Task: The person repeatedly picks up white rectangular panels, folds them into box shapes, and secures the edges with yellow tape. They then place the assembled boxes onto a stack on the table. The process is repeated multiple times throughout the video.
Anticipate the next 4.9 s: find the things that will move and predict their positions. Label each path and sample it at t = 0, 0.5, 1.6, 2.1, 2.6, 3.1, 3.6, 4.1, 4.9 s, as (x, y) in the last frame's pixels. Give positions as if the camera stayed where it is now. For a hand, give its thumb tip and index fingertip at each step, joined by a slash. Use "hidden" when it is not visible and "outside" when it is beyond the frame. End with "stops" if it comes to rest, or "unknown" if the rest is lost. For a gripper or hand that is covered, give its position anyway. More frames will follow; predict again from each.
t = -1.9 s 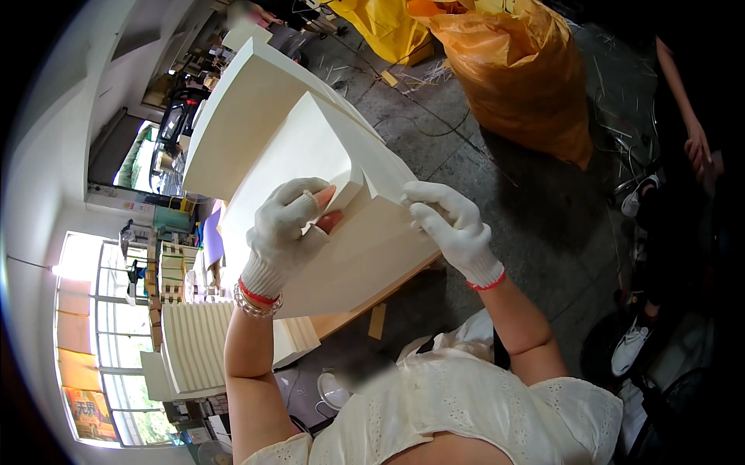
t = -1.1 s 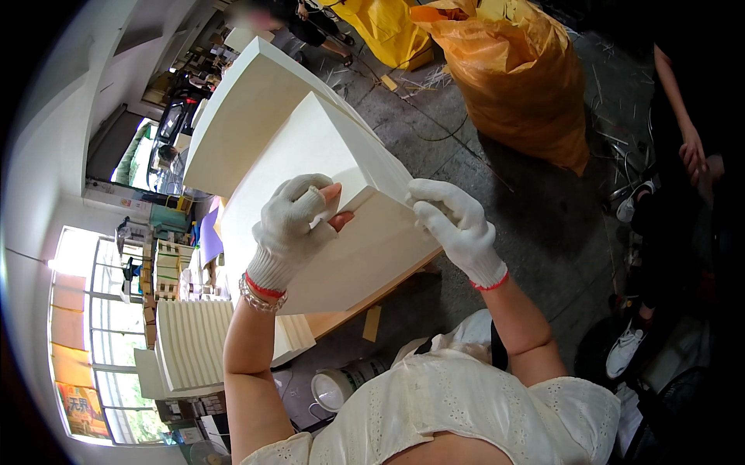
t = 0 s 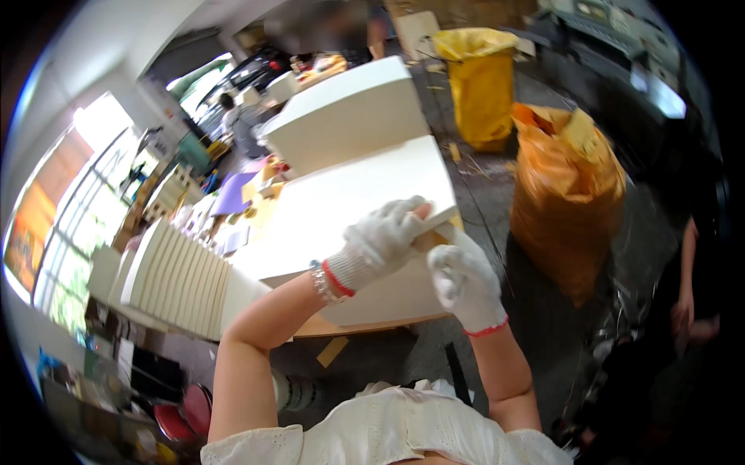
white paper pad: (343, 209) (284, 146) (215, 211) (264, 285) (275, 290) (276, 292) (267, 289) (269, 290) (272, 298)
left hand: (426, 236)/(430, 208) (225, 149)/(213, 130) (178, 260)/(166, 248) (231, 269)/(223, 257) (239, 278)/(241, 282) (227, 302)/(229, 296) (234, 337)/(230, 324) (233, 337)/(230, 325) (222, 331)/(215, 317)
right hand: (456, 249)/(433, 225) (344, 279)/(342, 240) (245, 300)/(252, 271) (263, 310)/(267, 304) (258, 310)/(277, 308) (262, 315)/(279, 304) (268, 336)/(262, 316) (270, 337)/(268, 320) (230, 317)/(225, 301)

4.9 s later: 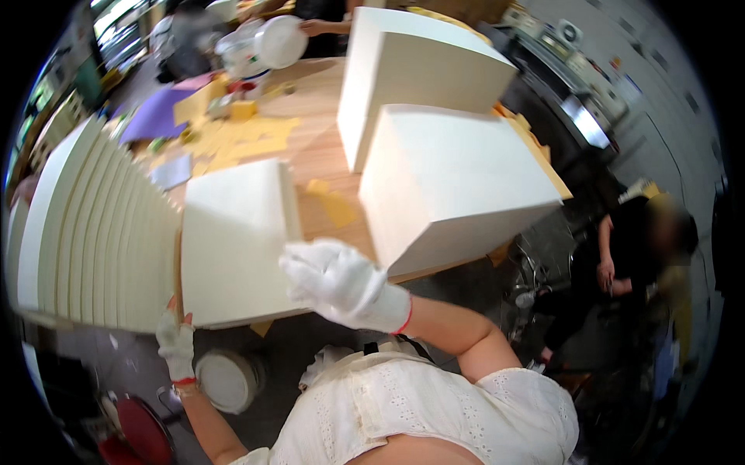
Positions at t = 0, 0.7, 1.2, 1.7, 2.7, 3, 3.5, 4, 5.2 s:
white paper pad: (466, 160) (466, 160) (505, 153) (516, 154) (514, 152) (491, 160) (491, 61) (274, 77) (239, 240)
left hand: (190, 316)/(176, 294) (445, 186)/(447, 179) (525, 207)/(534, 196) (526, 200)/(537, 193) (525, 200)/(536, 190) (525, 201)/(537, 181) (510, 28)/outside (175, 34)/(150, 23) (204, 324)/(195, 304)
right hand: (300, 290)/(294, 262) (528, 199)/(530, 197) (546, 207)/(536, 197) (541, 216)/(531, 208) (551, 225)/(538, 211) (560, 215)/(542, 197) (455, 236)/(460, 204) (412, 248)/(419, 208) (300, 307)/(299, 273)

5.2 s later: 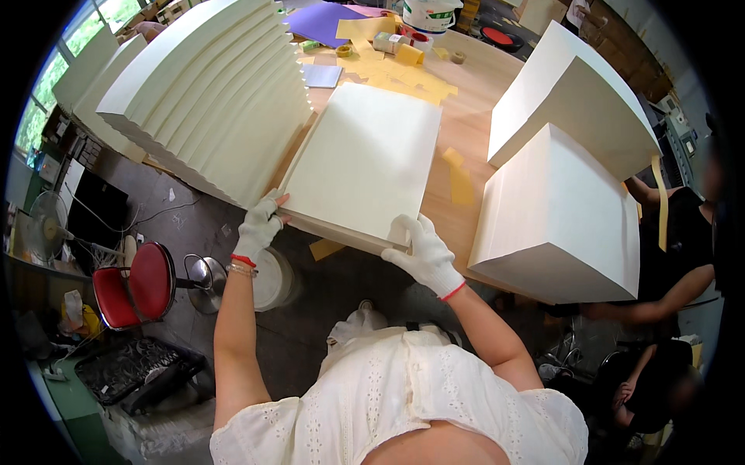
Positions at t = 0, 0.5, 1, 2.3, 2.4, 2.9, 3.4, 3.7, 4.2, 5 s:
white paper pad: (364, 160) (367, 163) (367, 163) (422, 242) stops
white paper pad: (588, 203) (588, 203) (588, 203) (604, 203) (603, 197) (599, 200) (599, 199) (598, 199) (584, 177) (564, 67)
left hand: (285, 216)/(287, 194) (284, 214)/(286, 198) (283, 206)/(284, 185) (614, 278)/(623, 274) (611, 275)/(619, 272) (612, 271)/(619, 269) (615, 268)/(619, 268) (616, 279)/(630, 273) (632, 250)/(643, 235) (660, 99)/(657, 76)
right hand: (391, 249)/(407, 219) (391, 253)/(401, 226) (389, 258)/(401, 227) (562, 320)/(567, 303) (573, 323)/(577, 308) (604, 323)/(610, 307) (605, 320)/(615, 305) (626, 308)/(626, 287) (637, 288)/(636, 263) (620, 277)/(636, 262)

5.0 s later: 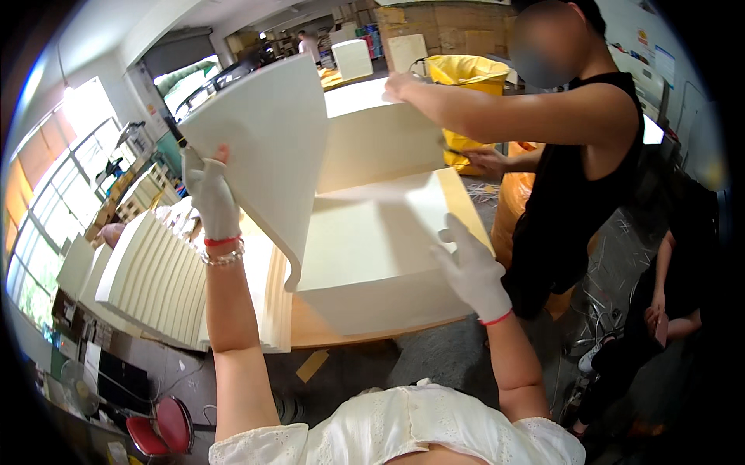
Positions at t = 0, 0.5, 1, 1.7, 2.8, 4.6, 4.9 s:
white paper pad: (268, 157) (220, 204) (178, 201) (236, 289) (241, 290) (357, 327) (357, 327)
white paper pad: (384, 232) (384, 232) (384, 232) (384, 232) (384, 232) (412, 202) (414, 200)
left hand: (221, 147)/(213, 138) (157, 202)/(155, 190) (166, 225)/(138, 222) (207, 339)/(205, 326) (208, 342)/(208, 331) (452, 257)/(446, 247) (452, 255)/(447, 246)
right hand: (436, 251)/(449, 219) (310, 304)/(307, 276) (244, 300)/(258, 256) (252, 324)/(261, 307) (263, 344)/(260, 327) (470, 315)/(472, 305) (468, 315)/(471, 304)

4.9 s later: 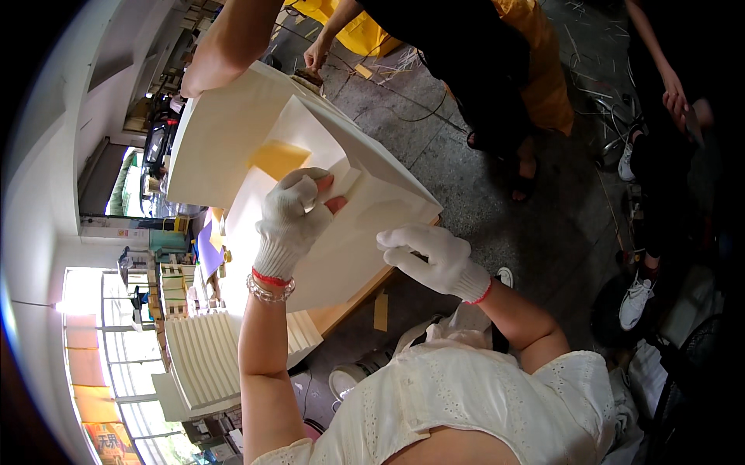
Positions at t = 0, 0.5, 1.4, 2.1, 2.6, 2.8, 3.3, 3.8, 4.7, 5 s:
white paper pad: (285, 160) (277, 168) (199, 205) (184, 282) (148, 326) (156, 327) (242, 328) (250, 328) (240, 339) (256, 325)
left hand: (333, 200)/(311, 204) (321, 193)/(309, 182) (166, 235)/(156, 234) (152, 330)/(144, 322) (131, 351)/(135, 351) (152, 369)/(148, 378) (230, 346)/(219, 341) (276, 371)/(270, 362) (270, 375)/(257, 373) (272, 358)/(282, 366)
right hand: (392, 257)/(388, 242) (373, 240)/(366, 218) (275, 251)/(258, 223) (287, 315)/(264, 303) (262, 336)/(235, 308) (237, 350)/(217, 317) (266, 329)/(269, 316) (291, 352)/(275, 333) (263, 339)/(256, 322) (230, 268)/(223, 247)

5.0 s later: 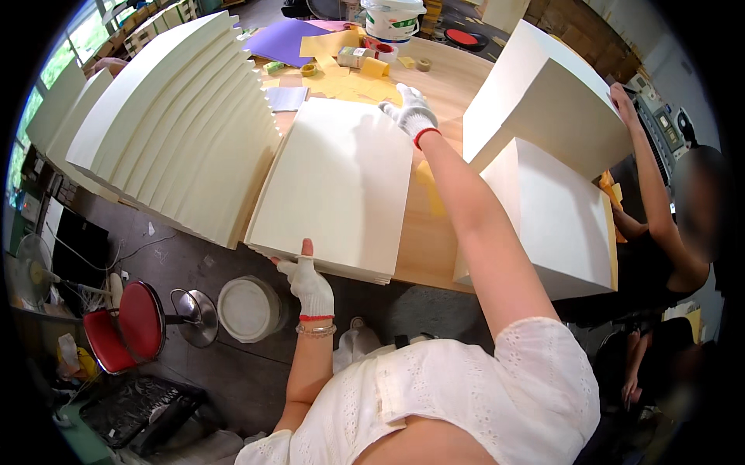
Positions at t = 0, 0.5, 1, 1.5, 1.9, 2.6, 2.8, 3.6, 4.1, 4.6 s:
white paper pad: (335, 186) (335, 190) (375, 186) stops
white paper pad: (561, 215) (561, 215) (561, 215) (559, 208) (564, 191) (566, 197) (566, 195) (553, 112) (421, 83) (428, 7)
left hand: (306, 243)/(273, 252) (311, 254)/(281, 246) (306, 250)/(288, 226) (594, 286)/(605, 273) (590, 272)/(595, 267) (594, 276)/(598, 269) (595, 273)/(610, 267) (639, 152)/(640, 136) (422, 2)/outside outside
right hand: (382, 105)/(401, 86) (375, 116)/(385, 122) (414, 284)/(406, 265) (560, 327)/(563, 316) (578, 324)/(577, 316) (577, 324)/(575, 311) (603, 304)/(604, 287) (558, 260)/(563, 236) (490, 270)/(508, 243) (489, 270)/(509, 237)

